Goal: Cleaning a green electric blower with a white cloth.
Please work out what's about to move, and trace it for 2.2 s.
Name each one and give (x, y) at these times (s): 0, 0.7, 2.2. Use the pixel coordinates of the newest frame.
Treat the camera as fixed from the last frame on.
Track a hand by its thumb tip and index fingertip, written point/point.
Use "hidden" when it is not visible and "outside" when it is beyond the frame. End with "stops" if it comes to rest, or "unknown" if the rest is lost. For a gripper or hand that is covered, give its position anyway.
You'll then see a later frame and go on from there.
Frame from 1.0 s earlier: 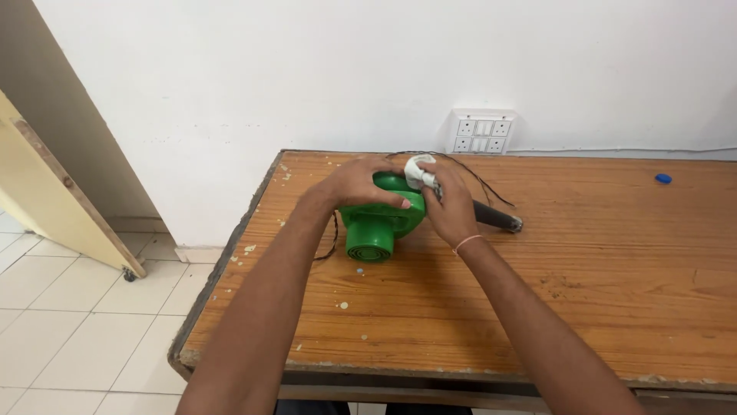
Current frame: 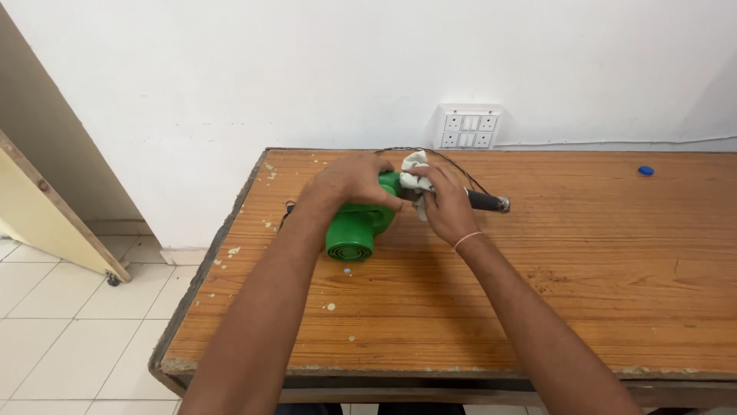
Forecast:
white cloth: (416, 176) (458, 201) (462, 204)
right hand: (426, 192)/(412, 173) (464, 201)/(460, 187) (464, 203)/(470, 191)

